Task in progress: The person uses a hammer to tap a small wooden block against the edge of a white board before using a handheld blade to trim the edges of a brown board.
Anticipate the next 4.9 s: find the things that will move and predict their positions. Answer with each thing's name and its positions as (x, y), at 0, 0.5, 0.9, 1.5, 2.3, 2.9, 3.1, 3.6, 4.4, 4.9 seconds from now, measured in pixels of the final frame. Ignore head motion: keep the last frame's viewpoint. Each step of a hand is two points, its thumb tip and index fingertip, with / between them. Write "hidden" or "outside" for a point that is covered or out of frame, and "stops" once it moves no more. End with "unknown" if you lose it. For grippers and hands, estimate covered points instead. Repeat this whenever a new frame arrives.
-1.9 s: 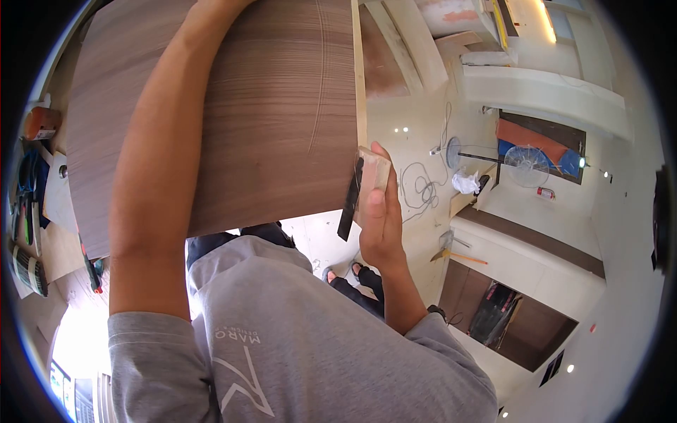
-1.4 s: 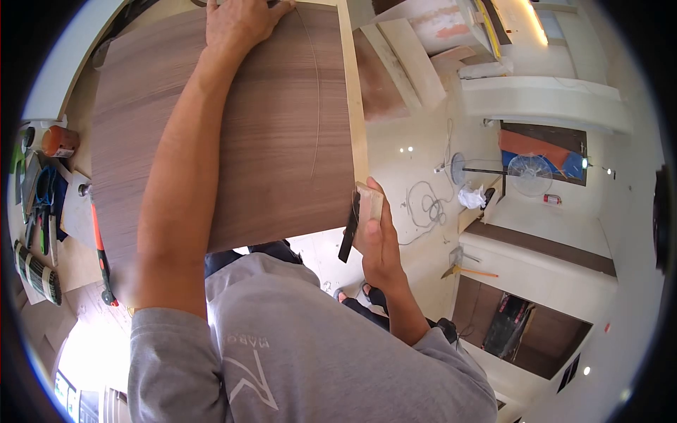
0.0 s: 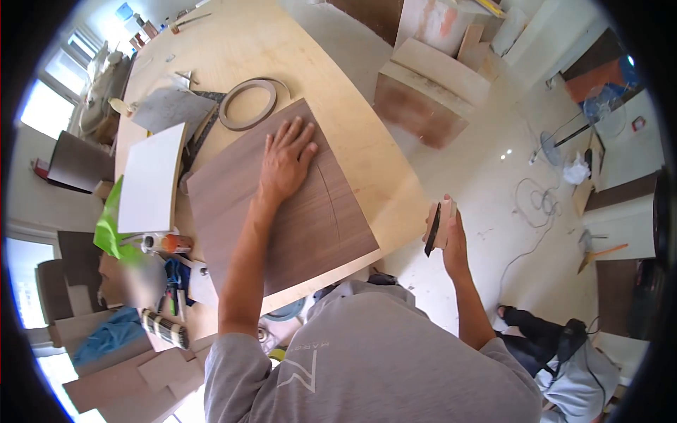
brown wood-grain board: (280, 201) (280, 201) (280, 201) (280, 201) (280, 201) (280, 201) (280, 201) (275, 213) (265, 135) (351, 193)
wooden block with black blade: (440, 224) (429, 207) (426, 201) (429, 206) (423, 207) (408, 212) (416, 214) (384, 199) (421, 211) (387, 195)
left hand: (314, 146)/(310, 125) (354, 213)/(352, 191) (262, 197)/(252, 185) (333, 146)/(315, 126) (353, 179)/(337, 155) (262, 244)/(246, 228) (210, 261)/(199, 259) (209, 232)/(215, 231) (76, 164)/(69, 88) (120, 196)/(115, 129)
right hand: (455, 217)/(444, 198) (442, 201)/(433, 181) (439, 191)/(426, 176) (440, 196)/(427, 182) (432, 195)/(420, 187) (423, 203)/(402, 200) (431, 208)/(410, 200) (400, 184)/(378, 187) (441, 197)/(418, 196) (402, 183)/(378, 184)

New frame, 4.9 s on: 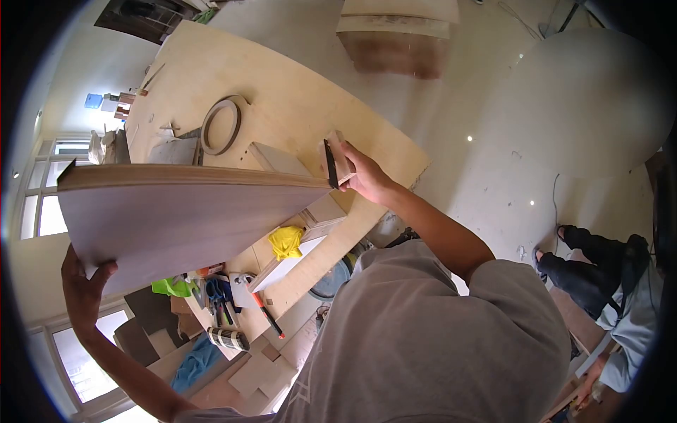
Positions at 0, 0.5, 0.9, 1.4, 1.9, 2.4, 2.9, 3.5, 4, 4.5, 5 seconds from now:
brown wood-grain board: (196, 211) (191, 195) (197, 193) (196, 195) (205, 200) (205, 193) (205, 192) (210, 193) (213, 199) (210, 197) (202, 198)
wooden block with black blade: (335, 160) (326, 161) (326, 170) (329, 175) (331, 178) stops
left hand: (110, 265)/(94, 234) (113, 246)/(86, 215) (110, 249)/(80, 215) (97, 248)/(91, 233) (94, 260)/(87, 236) (103, 246)/(81, 210) (114, 237)/(74, 190) (127, 237)/(64, 183) (130, 239)/(76, 190) (128, 243)/(83, 200) (129, 239)/(69, 195)
right hand: (343, 142)/(323, 153) (335, 142)/(314, 144) (333, 151)/(314, 149) (340, 157)/(318, 154) (341, 159)/(321, 157) (343, 159)/(319, 159) (344, 161)/(318, 170) stops

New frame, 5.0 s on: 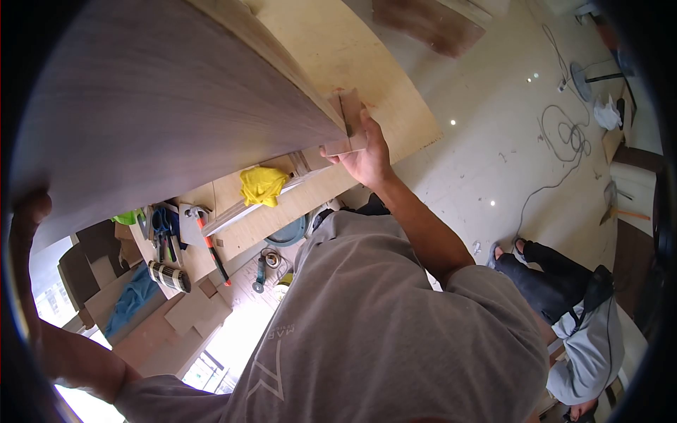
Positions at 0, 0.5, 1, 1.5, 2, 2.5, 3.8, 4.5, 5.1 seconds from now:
brown wood-grain board: (175, 100) (169, 104) (161, 107) (154, 126) (129, 126) (119, 134) (221, 122) stops
wooden block with black blade: (345, 123) (348, 125) (346, 126) (344, 126) (343, 119) (341, 110) (352, 141) (355, 153) (362, 158)
right hand: (369, 107)/(332, 104) (369, 111)/(332, 108) (369, 112)/(331, 108) (368, 110)/(335, 105) (368, 93)/(328, 103) (354, 88)/(345, 73) (375, 106)/(335, 133) (380, 124)/(341, 146) (381, 129)/(337, 139)

